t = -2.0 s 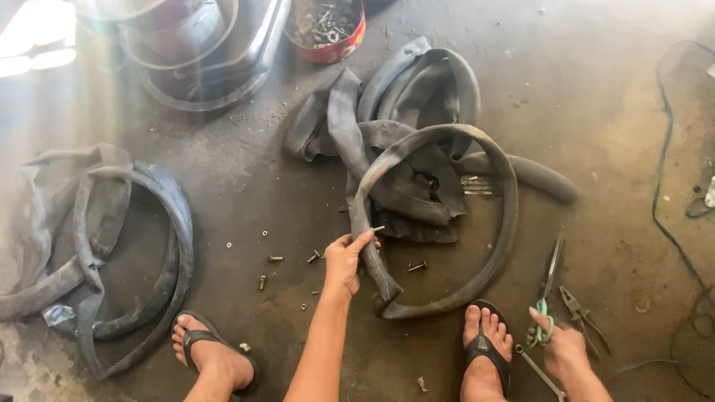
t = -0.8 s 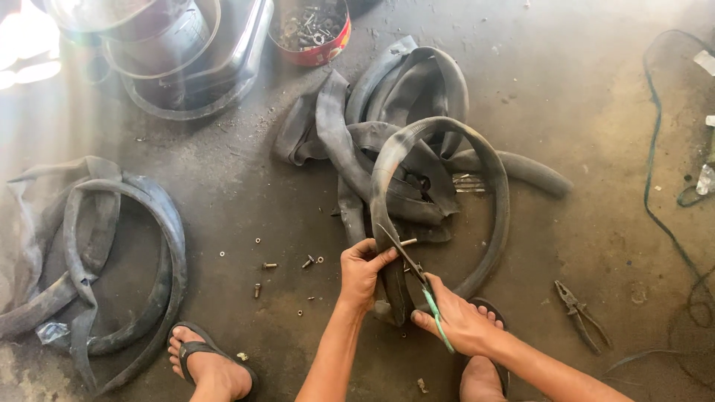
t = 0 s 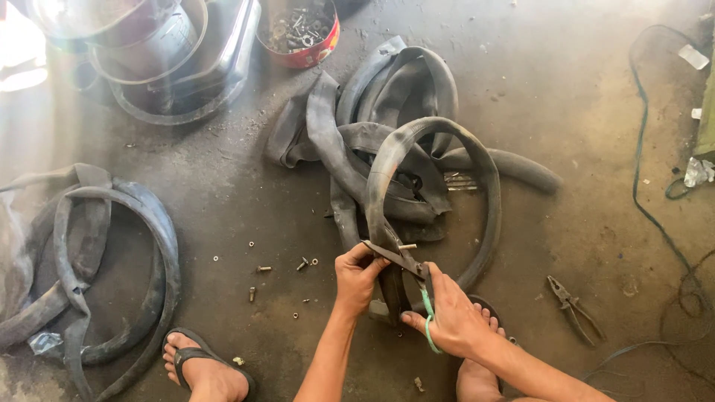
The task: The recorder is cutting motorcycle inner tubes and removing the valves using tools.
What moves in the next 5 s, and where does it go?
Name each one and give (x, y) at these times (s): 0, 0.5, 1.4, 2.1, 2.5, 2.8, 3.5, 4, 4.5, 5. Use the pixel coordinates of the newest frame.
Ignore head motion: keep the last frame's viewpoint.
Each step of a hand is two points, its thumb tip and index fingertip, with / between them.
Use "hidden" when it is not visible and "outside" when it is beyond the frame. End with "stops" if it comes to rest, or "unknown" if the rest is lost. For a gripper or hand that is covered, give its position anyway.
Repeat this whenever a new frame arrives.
green-handled scissors: (419, 271) (420, 273) (420, 276) (423, 268) (424, 276) (422, 273) (422, 268) (423, 268) (425, 263) (441, 273)
metal valve stem: (407, 247) (407, 240) (409, 244) (409, 240) (416, 242) (408, 241) (414, 246) (415, 242) (414, 243) (425, 255)
left hand: (390, 258)/(389, 251) (391, 252)/(390, 248) (395, 254)/(392, 255) (395, 251)/(395, 244) (403, 252)/(402, 244) (396, 251)/(397, 241) (398, 255)/(399, 252) (398, 253)/(400, 244) (392, 251)/(390, 249) (404, 261)/(408, 259)
right hand: (405, 314)/(432, 262) (409, 309)/(427, 271) (413, 310)/(422, 268) (426, 299)/(433, 260) (424, 309)/(430, 267) (422, 302)/(431, 266) (421, 308)/(432, 255) (427, 299)/(439, 262) (425, 295)/(438, 254) (444, 314)/(457, 259)

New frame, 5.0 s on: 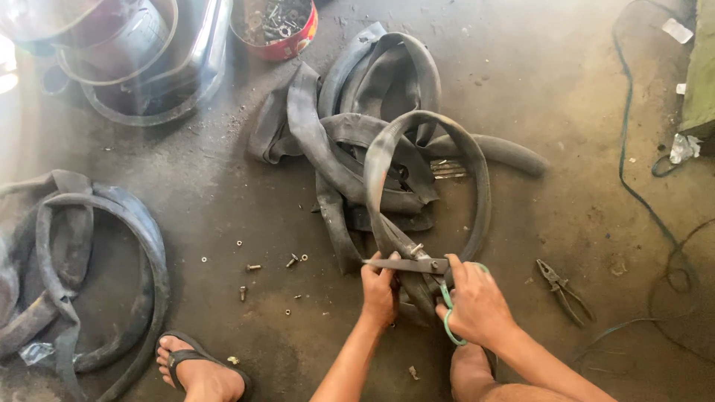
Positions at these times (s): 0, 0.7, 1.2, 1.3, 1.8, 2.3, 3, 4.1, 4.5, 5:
looped grey inner tube: (378, 157) (384, 166) (394, 167) (390, 166) (390, 165) (379, 165) (360, 165) (85, 308) (137, 213) (137, 213)
green-handled scissors: (433, 266) (439, 271) (438, 265) (437, 263) (439, 260) (451, 257) (543, 247) (533, 242) (535, 243) (517, 243)
metal valve stem: (417, 248) (424, 253) (418, 246) (417, 249) (414, 247) (394, 199) (394, 199) (394, 199) (394, 199) (387, 202)
left hand: (396, 256)/(400, 253) (406, 259)/(409, 258) (397, 250)/(406, 248) (398, 250)/(406, 250) (397, 249)/(402, 255) (384, 246)/(387, 246) (347, 238)/(354, 238) (182, 342)/(168, 345) (320, 228)/(326, 219) (381, 205)/(386, 197)
right hand: (438, 307)/(450, 251) (444, 309)/(456, 256) (448, 293)/(456, 255) (446, 291)/(454, 252) (451, 287)/(457, 249) (453, 281)/(459, 252) (524, 269)/(553, 257) (515, 269)/(550, 249) (512, 274)/(550, 252) (499, 263)/(527, 248)

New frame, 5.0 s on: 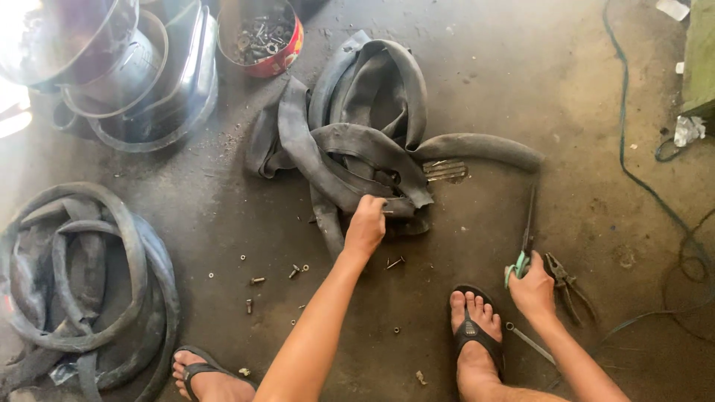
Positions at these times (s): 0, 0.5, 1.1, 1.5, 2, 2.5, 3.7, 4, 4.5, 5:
green-handled scissors: (524, 248) (494, 243) (470, 241) stops
combination pliers: (566, 283) (566, 283) (566, 283) (577, 287) (523, 277) (441, 287) (453, 295) (452, 296) (447, 296) (471, 286)
metal valve stem: (387, 212) (404, 231) (411, 232) (382, 259) (389, 270) (412, 279) (429, 284) (430, 287) (430, 289) (442, 301)
left hand: (382, 214)/(386, 206) (401, 234)/(404, 220) (412, 236)/(411, 224) (375, 262)/(383, 251) (385, 270)/(397, 262) (417, 284)/(408, 273) (438, 285)/(426, 290) (431, 287)/(430, 295) (428, 289)/(434, 297) (437, 300)/(433, 311)
right hand: (508, 268)/(538, 251) (475, 258)/(490, 248) (489, 269)/(499, 247) (564, 302)/(598, 288) (516, 289)/(513, 286) (440, 302)/(436, 283) (447, 305)/(455, 299) (446, 307)/(455, 304) (448, 316)/(442, 297) (459, 305)/(452, 301)

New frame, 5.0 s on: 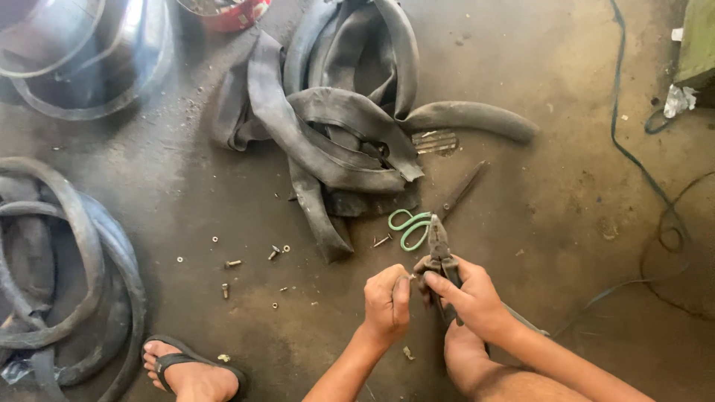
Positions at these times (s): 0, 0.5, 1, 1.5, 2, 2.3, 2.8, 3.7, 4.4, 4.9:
combination pliers: (441, 259) (436, 272) (428, 271) (432, 267) (428, 267) (427, 266) (473, 255) (516, 236) (511, 231) (499, 235)
metal valve stem: (411, 277) (404, 296) (398, 292) (401, 290) (398, 289) (398, 283) (256, 268) (246, 259) stops
flattened grey inner tube: (271, 106) (271, 106) (271, 106) (271, 106) (271, 106) (271, 106) (271, 106) (229, 138) (272, 154) (19, 259)
left hand: (405, 275)/(401, 287) (405, 279)/(397, 299) (400, 277)/(395, 302) (397, 281)/(405, 302) (393, 288)/(403, 304) (394, 281)/(400, 293) (264, 260)/(261, 259) (325, 219)/(316, 209) (356, 225)/(353, 207) unknown
right hand: (428, 278)/(420, 274) (419, 299)/(412, 295) (416, 297)/(411, 290) (417, 286)/(412, 283) (412, 286)/(407, 284) (412, 281)/(407, 277) (463, 263)/(463, 260) (509, 258)/(532, 240) (493, 253)/(503, 233) (476, 244)/(485, 227)

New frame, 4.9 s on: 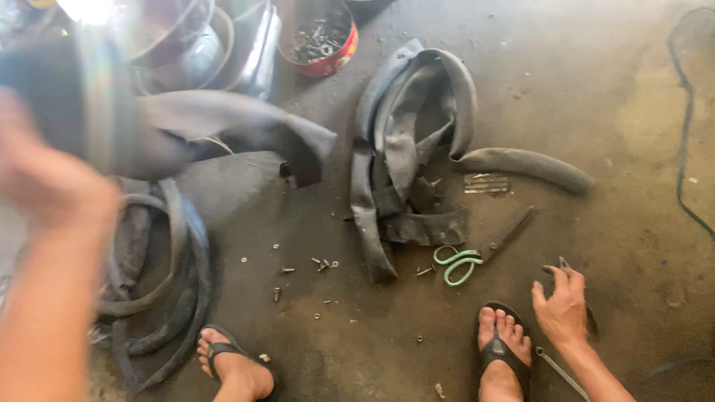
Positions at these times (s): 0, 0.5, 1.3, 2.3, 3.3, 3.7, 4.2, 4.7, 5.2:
flattened grey inner tube: (215, 210) outside (152, 275) stops
bluish-grey inner tube: (364, 123) (364, 123) (356, 165) (161, 267) (237, 202) stops
torn dark inner tube with valve: (400, 156) (400, 156) (400, 156) (400, 156) (391, 165) (388, 136) (325, 183) (284, 172) (289, 246)
small black rubber scrap: hidden hidden (514, 273) (490, 273) (494, 268) (506, 275) (486, 257) hidden hidden
right hand: (537, 284)/(549, 267) (554, 288)/(570, 281) (509, 284)/(514, 271) (487, 283)/(488, 270) (490, 278)/(493, 265) (500, 284)/(501, 273) (482, 268)/(484, 255) (392, 285)/(385, 292) (415, 269)/(411, 272)

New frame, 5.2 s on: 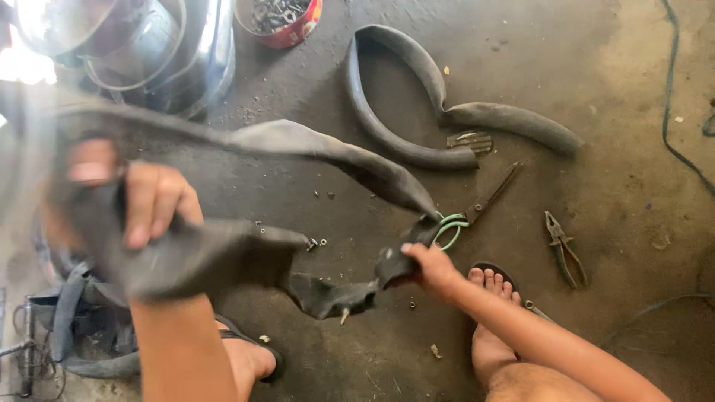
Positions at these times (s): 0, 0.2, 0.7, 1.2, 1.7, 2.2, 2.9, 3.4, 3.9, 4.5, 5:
torn dark inner tube with valve: (268, 240) (341, 154) (389, 159) (387, 160) (391, 157) (392, 158) (390, 157) (409, 160) (413, 158) (391, 175) (375, 191)
silver wrench: (536, 312) (536, 312) (536, 312) (536, 312) (536, 312) (536, 312) (536, 312) (536, 312) (536, 312) (580, 323) (474, 287)
left hand: (54, 173)/(90, 181) (199, 131)/(188, 116) (436, 267)/(421, 211) (389, 257)/(395, 236) (381, 244)/(383, 228) (385, 229)/(397, 226) (361, 222)/(372, 215) (295, 197)/(309, 195) (309, 191)/(324, 196) (349, 211)/(359, 228) (386, 232)/(402, 245)
right hand: (407, 245)/(403, 248) (443, 212)/(415, 212) (482, 189)/(465, 179) (461, 205)/(481, 196) (421, 276)/(408, 242) (413, 274)/(412, 243) (455, 266)/(457, 254) (573, 227)/(581, 219) (567, 318)/(598, 304) (560, 322)/(573, 312) (507, 273)/(502, 262)

